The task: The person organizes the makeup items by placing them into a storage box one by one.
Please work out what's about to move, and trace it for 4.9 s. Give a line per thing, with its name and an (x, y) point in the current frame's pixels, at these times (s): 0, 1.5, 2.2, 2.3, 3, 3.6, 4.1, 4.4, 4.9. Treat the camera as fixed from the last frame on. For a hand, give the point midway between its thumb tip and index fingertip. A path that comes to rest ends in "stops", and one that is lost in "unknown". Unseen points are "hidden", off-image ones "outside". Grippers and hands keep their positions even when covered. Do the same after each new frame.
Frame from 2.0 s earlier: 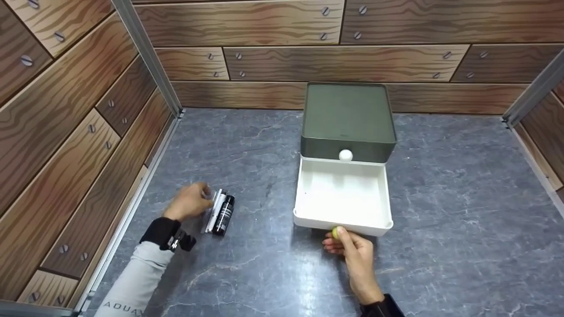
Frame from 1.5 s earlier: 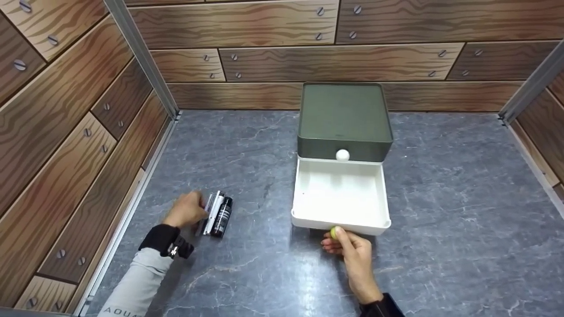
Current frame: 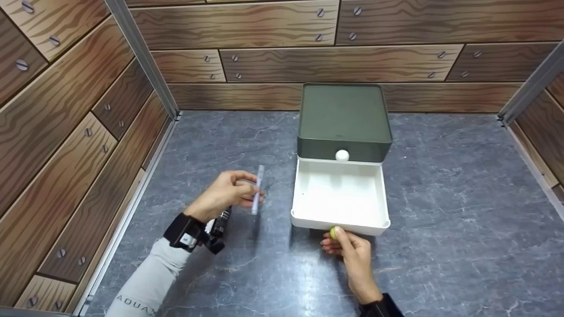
pale lavender makeup pencil: (258, 189) (333, 192) (348, 197) stops
left hand: (269, 190) (342, 194) (356, 198) (357, 200) (356, 200) (331, 173) (265, 165) (232, 179) (219, 204)

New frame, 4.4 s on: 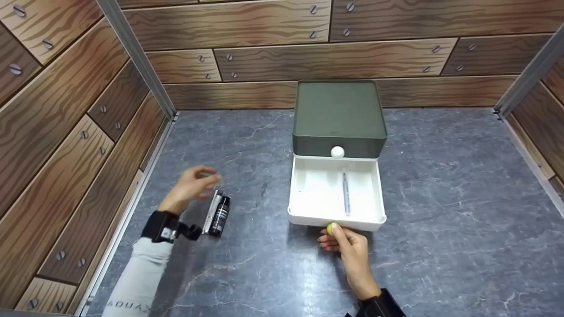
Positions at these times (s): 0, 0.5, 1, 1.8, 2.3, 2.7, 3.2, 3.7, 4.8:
thin white makeup pencil: (210, 211) (210, 211) (210, 211) (209, 210) (209, 198) (225, 186) (245, 183) (266, 188) (313, 186)
left hand: (229, 178) (217, 203) (221, 211) (218, 213) (221, 201) (235, 186) (256, 181) (279, 184) (323, 188)

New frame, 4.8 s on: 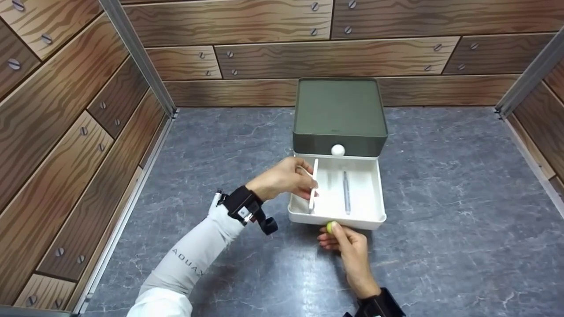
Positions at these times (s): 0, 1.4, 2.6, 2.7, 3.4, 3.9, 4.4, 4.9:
thin white makeup pencil: (314, 184) (325, 190) (320, 170) stops
white drawer with lime knob: (337, 192) (337, 192) (337, 192) (337, 192) (337, 189) (338, 180) (338, 176) (337, 171)
left hand: (323, 186) (333, 192) (311, 111) (313, 117) (321, 130) stops
right hand: (336, 229) (336, 229) (336, 229) (336, 229) (337, 226) (337, 210) (336, 197) (336, 186)

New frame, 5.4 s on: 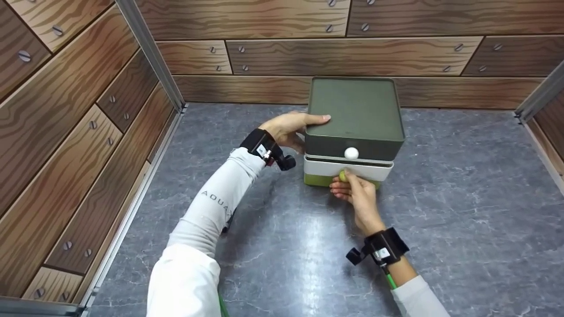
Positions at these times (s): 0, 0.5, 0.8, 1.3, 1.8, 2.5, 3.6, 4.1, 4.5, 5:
lime green drawer with dark knob: (340, 181) (340, 181) (340, 181) (340, 181) (342, 181) (343, 188) (343, 197) (344, 203) (343, 206) (343, 209)
right hand: (347, 179) (348, 175) (354, 179) (350, 189) (347, 188) (344, 202) (344, 220) (345, 230) (343, 239) (342, 245)

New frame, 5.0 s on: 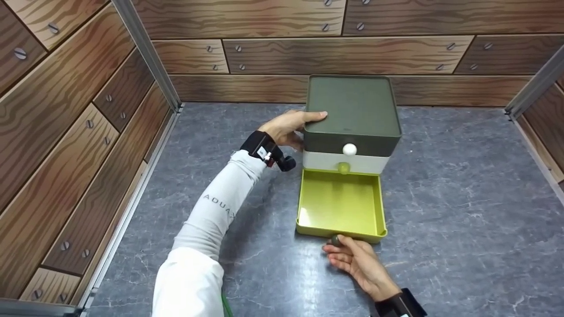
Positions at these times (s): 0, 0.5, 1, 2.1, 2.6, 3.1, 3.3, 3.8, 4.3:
white cosmetic tube with dark tip: hidden hidden (218, 209) (218, 209) (216, 204) (215, 205) (215, 204) (219, 197) (256, 194)
left hand: (331, 127) (316, 115) (266, 144) (228, 204) (227, 204) (227, 204) (226, 203) (232, 195) (268, 191)

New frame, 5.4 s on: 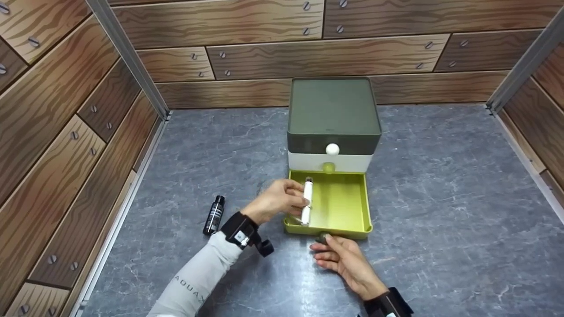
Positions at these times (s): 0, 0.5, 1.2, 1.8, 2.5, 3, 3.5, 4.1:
white cosmetic tube with dark tip: (307, 201) (326, 200) (341, 206) stops
left hand: (315, 202) (334, 202) (345, 208) (344, 207) (294, 183) (254, 182) (233, 201) (233, 211)

